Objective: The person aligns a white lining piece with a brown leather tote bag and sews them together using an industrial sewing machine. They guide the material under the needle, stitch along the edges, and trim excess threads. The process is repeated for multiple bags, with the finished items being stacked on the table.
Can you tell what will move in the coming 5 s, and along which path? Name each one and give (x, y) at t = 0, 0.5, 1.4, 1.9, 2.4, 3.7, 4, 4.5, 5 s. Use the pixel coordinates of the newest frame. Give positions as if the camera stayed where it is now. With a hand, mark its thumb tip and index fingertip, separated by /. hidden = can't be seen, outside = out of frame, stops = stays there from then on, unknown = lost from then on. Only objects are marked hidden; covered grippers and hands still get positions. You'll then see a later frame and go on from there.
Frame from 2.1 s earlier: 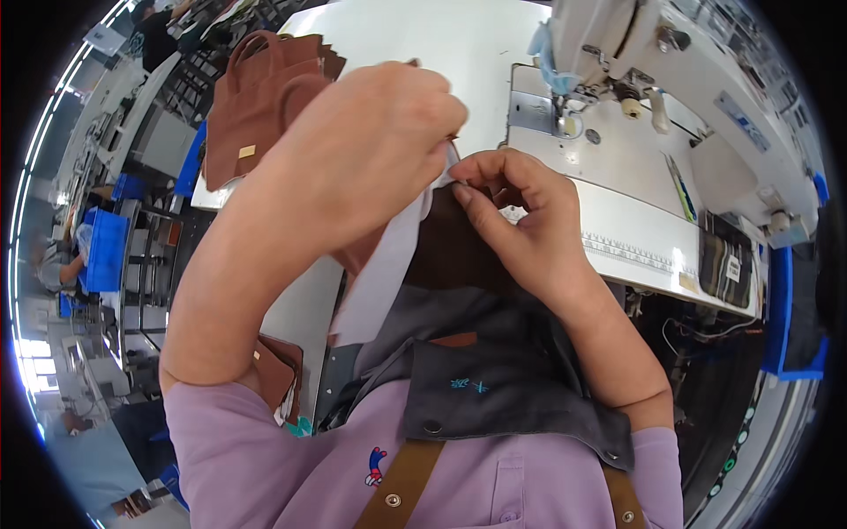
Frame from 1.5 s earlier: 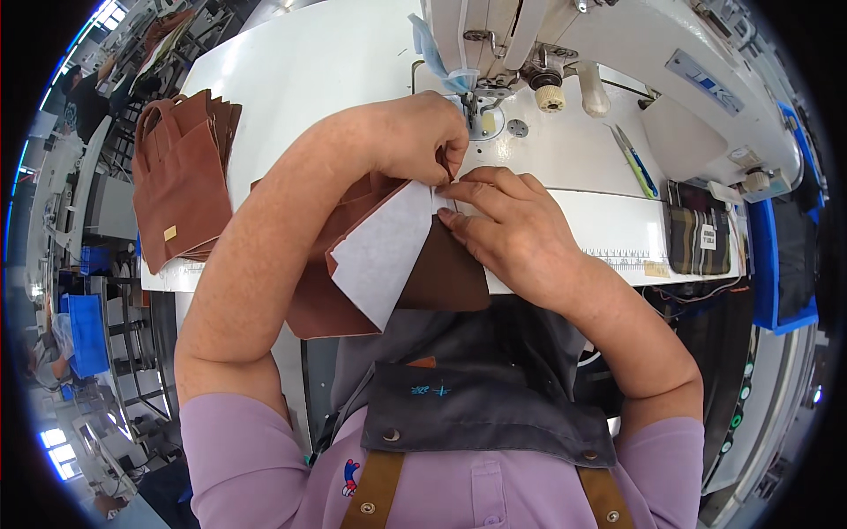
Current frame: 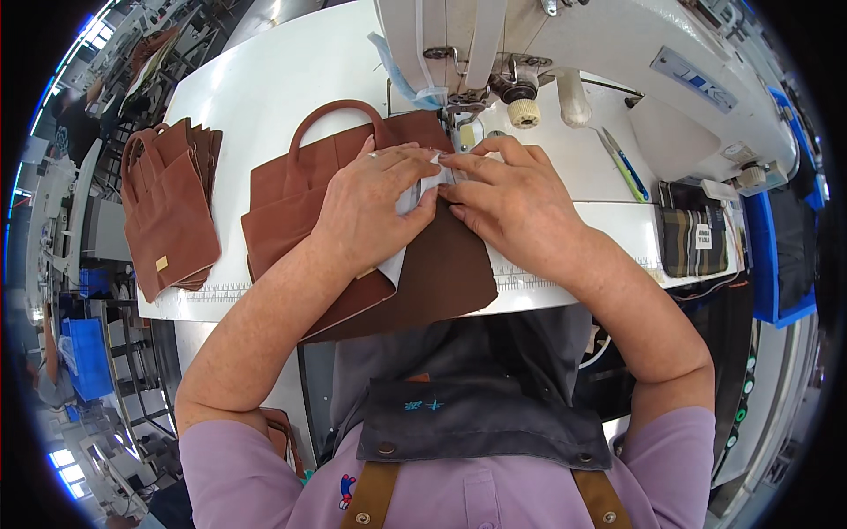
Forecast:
brown leather tote panel with white lining: (368, 231) (375, 202) (370, 200) (371, 195) (369, 170) (353, 100) (348, 93) (337, 90) (317, 103)
left hand: (424, 193)/(433, 169) (430, 162)/(439, 140) (429, 153)/(437, 132) (437, 160)/(438, 139) (434, 138)/(431, 126) (429, 151)/(439, 138) (425, 133)/(435, 123) (415, 129)/(425, 120) (399, 126)/(402, 113)
right hand: (462, 211)/(457, 196) (466, 187)/(458, 168) (461, 182)/(457, 161) (469, 184)/(465, 159) (467, 171)/(469, 142) (469, 173)/(469, 148) (472, 165)/(476, 143) (523, 91)/(500, 93) (458, 126)/(471, 143)

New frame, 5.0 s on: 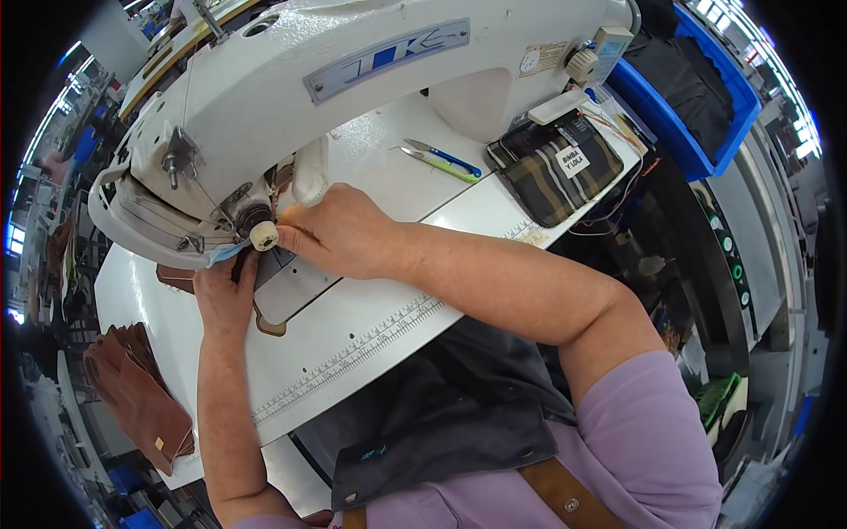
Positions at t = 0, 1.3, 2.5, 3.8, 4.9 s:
brown leather tote panel with white lining: (183, 274) (261, 377) (308, 393) (314, 441) (304, 446)
left hand: (250, 252)/(246, 240) (257, 435)/(237, 399) (248, 329)/(237, 316) (300, 419)/(270, 416) (274, 436)/(261, 440)
right hand: (272, 239)/(300, 237) (315, 334)/(270, 299) (365, 357)/(324, 333) (323, 406)/(303, 398) (303, 418)/(308, 412)

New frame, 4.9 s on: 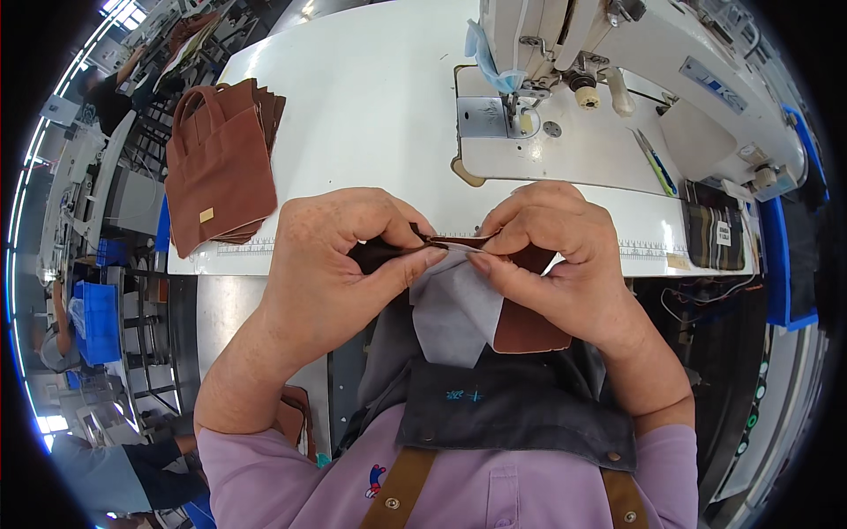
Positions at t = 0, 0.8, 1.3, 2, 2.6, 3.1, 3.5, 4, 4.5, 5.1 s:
brown leather tote panel with white lining: (461, 291) (462, 302) (464, 306) (514, 255) (511, 236) (513, 233) (508, 235) (497, 228) (485, 226) (429, 166)
left hand: (427, 262)/(411, 257) (428, 279)/(412, 275) (428, 281)/(410, 278) (517, 149)/(511, 126) (488, 134)/(488, 126) (497, 130)/(493, 124) (495, 127)/(492, 122) (493, 119)/(488, 117) (488, 114)/(484, 104) (469, 168)/(493, 130)
right hand: (485, 261)/(501, 257) (480, 273)/(507, 272) (483, 276)/(496, 266) (552, 164)/(556, 163) (532, 146)/(525, 138) (537, 142)/(530, 134) (538, 140)/(528, 131) (538, 144)/(527, 129) (533, 142)/(521, 124) (530, 176)/(526, 157)

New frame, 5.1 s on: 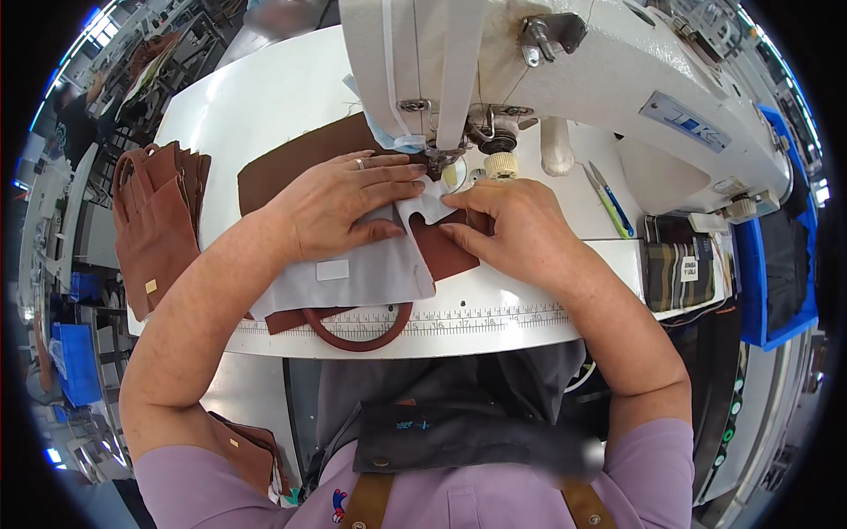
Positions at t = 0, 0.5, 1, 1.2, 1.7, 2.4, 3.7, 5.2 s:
brown leather tote panel with white lining: (347, 231) (339, 213) (341, 203) (344, 204) (332, 211) (335, 209) (341, 203) (333, 197)
left hand: (389, 229)/(416, 182) (400, 255)/(419, 189) (397, 241)/(417, 175) (403, 226)/(408, 170) (391, 200)/(390, 162) (386, 200)/(385, 152) (402, 194)/(404, 168) (396, 209)/(419, 196)
right hand: (458, 232)/(455, 208) (453, 245)/(451, 211) (452, 227)/(452, 200) (444, 225)/(443, 195) (430, 222)/(437, 191) (430, 224)/(439, 190) (445, 202)/(450, 194) (460, 218)/(455, 199)

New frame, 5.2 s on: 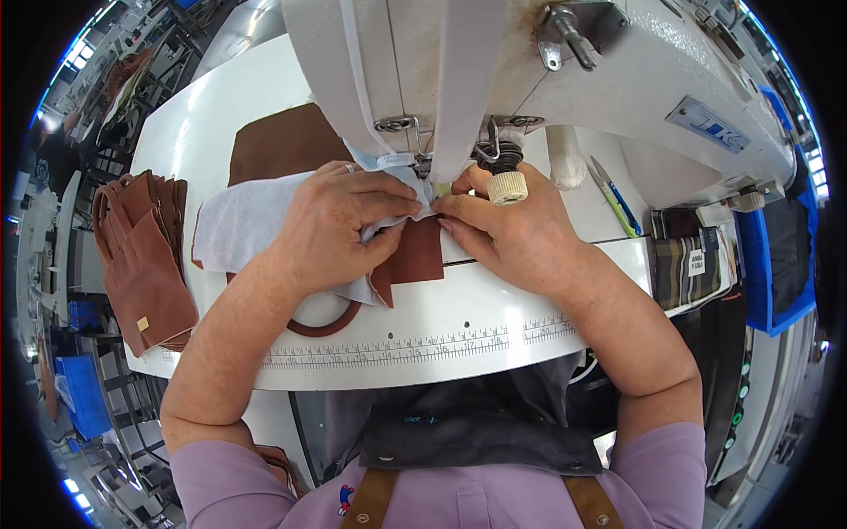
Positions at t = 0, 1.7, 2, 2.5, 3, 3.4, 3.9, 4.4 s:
brown leather tote panel with white lining: (315, 218) (307, 209) (313, 210) (312, 208) (312, 213) (323, 325) (243, 405) (380, 340)
left hand: (385, 224)/(408, 208) (379, 197)/(379, 158) (374, 191)/(367, 151) (372, 199)/(374, 150) (365, 197)/(367, 147) (342, 306)/(347, 253) (208, 373)/(197, 368) (256, 402)/(241, 397)
right hand: (455, 228)/(448, 208) (450, 178)/(457, 172) (474, 141)/(450, 136) (478, 129)/(462, 156) (467, 137)/(457, 155) (455, 156)/(454, 182) (473, 399)/(477, 361) (548, 361)/(534, 343)

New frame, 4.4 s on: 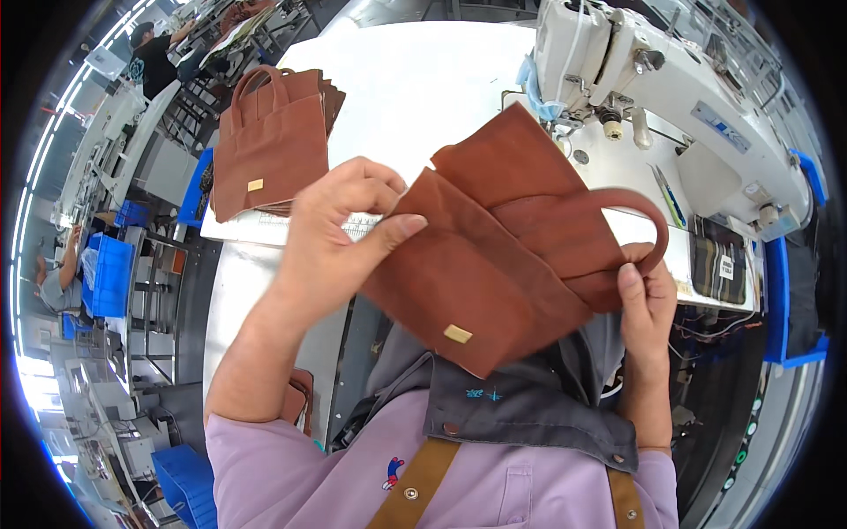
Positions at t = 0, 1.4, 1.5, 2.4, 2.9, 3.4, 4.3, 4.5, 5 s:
brown leather tote panel with white lining: (492, 245) (353, 292) (301, 300) (270, 396) (257, 380) stops
brown leather tote panel with white lining: (270, 148) (270, 148) (270, 148) (270, 148) (270, 148) (288, 148) (261, 158) (230, 178) (210, 273)
left hand: (416, 219)/(397, 217) (277, 287)/(282, 277) (231, 313)/(242, 308) (239, 415)/(239, 421) (260, 182)/(243, 172) (313, 97)/(274, 79) (210, 108)/(218, 128) (192, 130)/(203, 130) (106, 194)/(135, 206)
right hand: (624, 264)/(612, 258) (533, 200)/(531, 179) (557, 197)/(552, 182) (567, 209)/(561, 204) (553, 230)/(549, 223) (569, 237)/(568, 230) (308, 190)/(290, 147) (304, 193)/(294, 148) (311, 134)/(314, 111)

